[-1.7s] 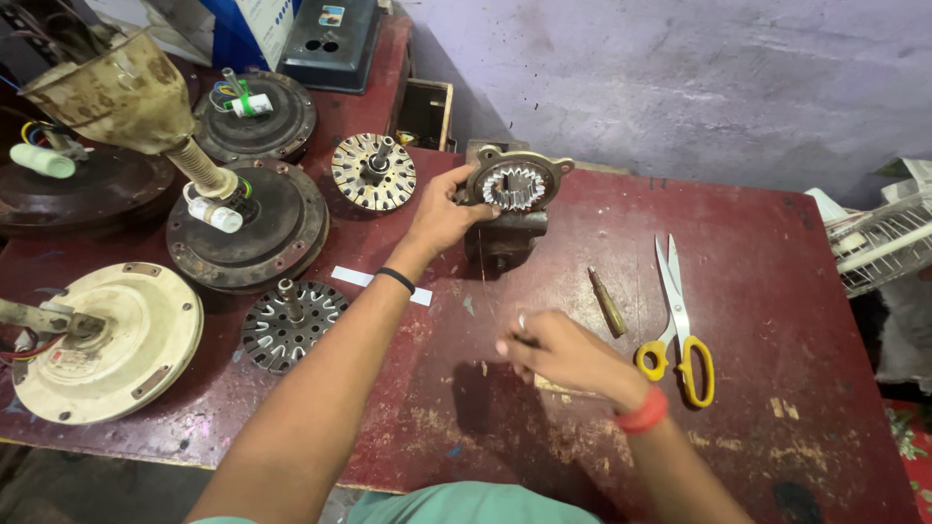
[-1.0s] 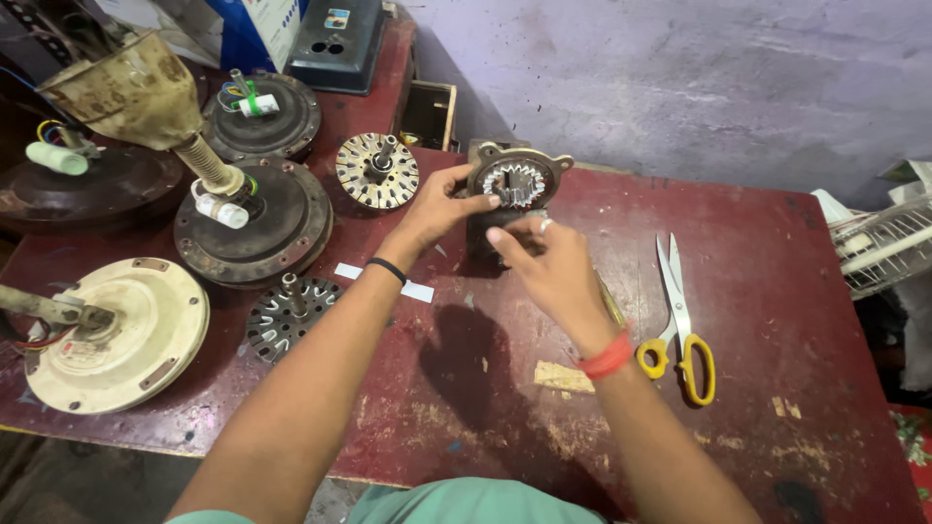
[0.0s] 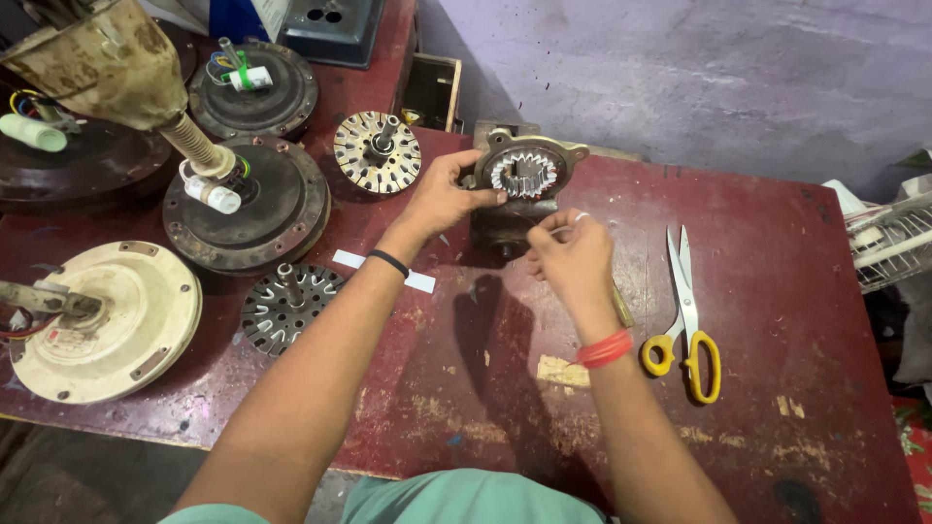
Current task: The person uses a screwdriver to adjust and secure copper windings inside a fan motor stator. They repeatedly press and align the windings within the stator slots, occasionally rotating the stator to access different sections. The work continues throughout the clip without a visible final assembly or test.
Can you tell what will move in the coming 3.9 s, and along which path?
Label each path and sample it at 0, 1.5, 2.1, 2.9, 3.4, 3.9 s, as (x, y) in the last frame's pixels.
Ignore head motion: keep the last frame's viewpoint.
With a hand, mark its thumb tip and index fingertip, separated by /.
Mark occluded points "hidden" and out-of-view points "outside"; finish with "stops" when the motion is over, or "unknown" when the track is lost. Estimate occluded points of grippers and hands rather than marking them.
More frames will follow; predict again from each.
left hand: (504, 200)/(507, 167) (549, 259)/(508, 245) (462, 195)/(461, 184) (507, 161)/(497, 156) (508, 161)/(494, 157) (496, 164)/(497, 163)
right hand: (535, 228)/(536, 231) (554, 205)/(557, 163) (542, 219)/(557, 217) (491, 197)/(506, 191) (498, 201)/(509, 200) (509, 219)/(512, 209)

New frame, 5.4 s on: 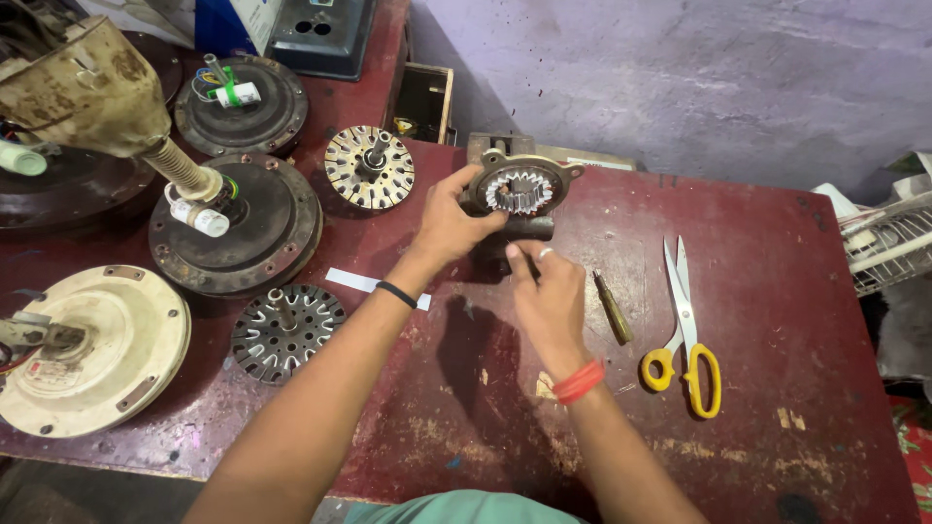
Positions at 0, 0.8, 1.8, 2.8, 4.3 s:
thin copper winding wire: hidden (504, 244) (539, 227) hidden hidden
right hand: (513, 247)/(515, 245) (544, 292)/(559, 267) (579, 227)/(564, 231) (509, 201)/(514, 196) (506, 229)/(508, 220)

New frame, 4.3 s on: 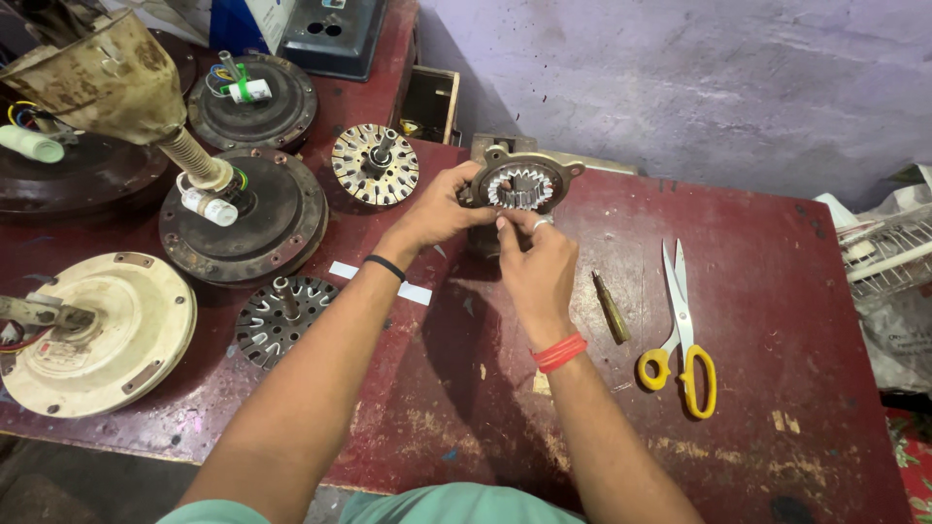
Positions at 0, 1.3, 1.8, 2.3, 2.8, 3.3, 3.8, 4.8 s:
left hand: (497, 216)/(500, 191) (499, 216)/(504, 191) (499, 213)/(502, 188) (497, 211)/(499, 184) (498, 205)/(494, 169) (502, 238)/(470, 230) (512, 228)/(491, 236) (474, 251)/(465, 257)
right hand: (503, 219)/(504, 211) (510, 216)/(508, 182) (515, 213)/(513, 182) (511, 210)/(511, 179) (514, 206)/(510, 180) (509, 213)/(510, 168) (509, 214)/(504, 175) (503, 214)/(506, 165)

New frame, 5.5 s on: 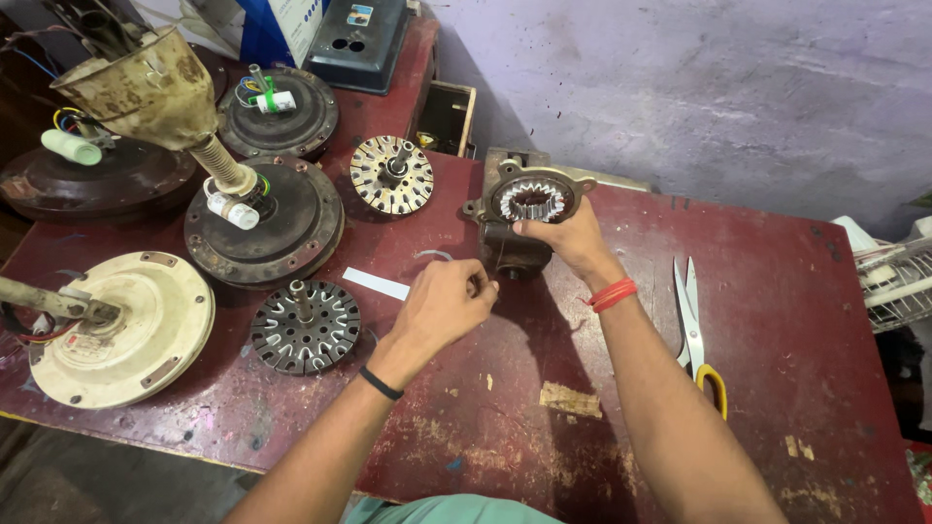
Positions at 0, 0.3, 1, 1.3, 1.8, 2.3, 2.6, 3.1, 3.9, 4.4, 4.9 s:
thin copper winding wire: (499, 253) hidden hidden hidden hidden hidden (495, 238) (499, 244) (486, 267) (501, 247) hidden
left hand: (496, 286)/(481, 290) (515, 243)/(488, 250) (512, 226)/(510, 185) (511, 226)/(513, 188) (511, 233)/(498, 175) (506, 251)/(476, 245) (505, 254)/(494, 261) (496, 264)/(505, 267) (446, 336)/(459, 331) (471, 251)/(441, 204) (511, 223)/(510, 193)
right hand: (516, 229)/(521, 183) (518, 229)/(519, 194) (525, 232)/(522, 202) (529, 226)/(529, 201) (525, 228)/(525, 195) (512, 231)/(517, 199) (516, 225)/(518, 196) (511, 226)/(518, 189) (514, 226)/(521, 198) stops

